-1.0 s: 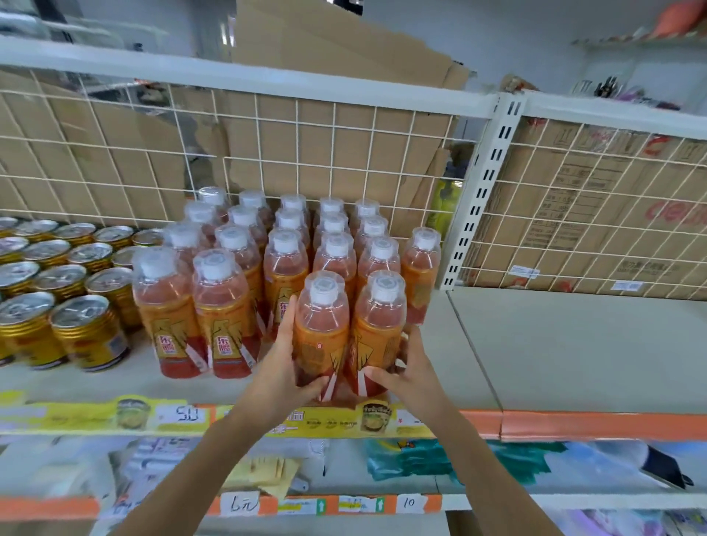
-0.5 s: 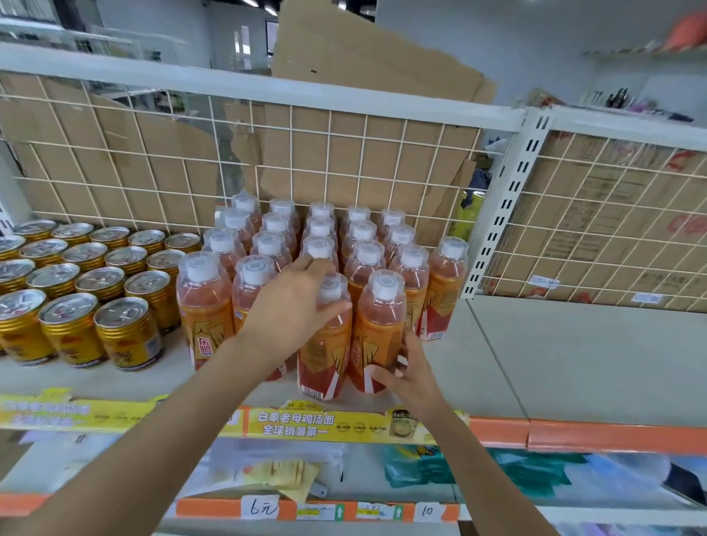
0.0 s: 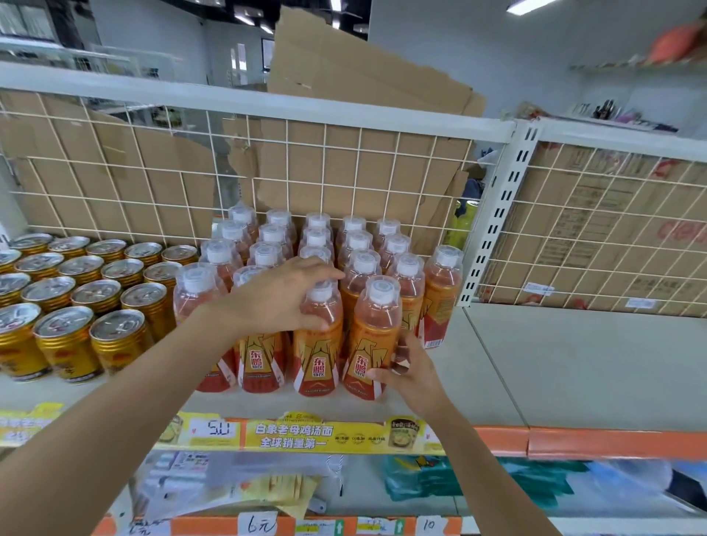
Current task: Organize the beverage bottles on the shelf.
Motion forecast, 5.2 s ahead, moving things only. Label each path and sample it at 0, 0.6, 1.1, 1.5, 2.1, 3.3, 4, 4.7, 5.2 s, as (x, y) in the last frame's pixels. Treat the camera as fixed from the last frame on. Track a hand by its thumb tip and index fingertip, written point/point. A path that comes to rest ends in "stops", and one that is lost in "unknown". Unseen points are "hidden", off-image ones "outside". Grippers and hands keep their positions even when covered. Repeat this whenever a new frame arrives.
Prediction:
orange drink bottle with clear cap: (372, 337) (359, 335) stops
orange drink bottle with clear cap: (439, 296) (439, 296) (439, 296) (439, 296) (447, 309) (410, 345) (401, 343) (408, 344) (408, 336)
left hand: (330, 320)/(347, 270) (326, 321)/(341, 263) (363, 311)/(352, 270) (370, 302)/(358, 278) (369, 297)/(350, 276) (243, 313)/(218, 277) (188, 277)/(220, 282) (172, 302)/(208, 298) (171, 313)/(204, 309)
right hand: (369, 374)/(385, 336) (366, 366)/(372, 332) (361, 364)/(376, 322) (438, 324)/(458, 297) (433, 330)/(448, 299) (396, 375)/(409, 322) (380, 353)/(392, 325) (389, 400)/(402, 348) (382, 387)/(407, 340)

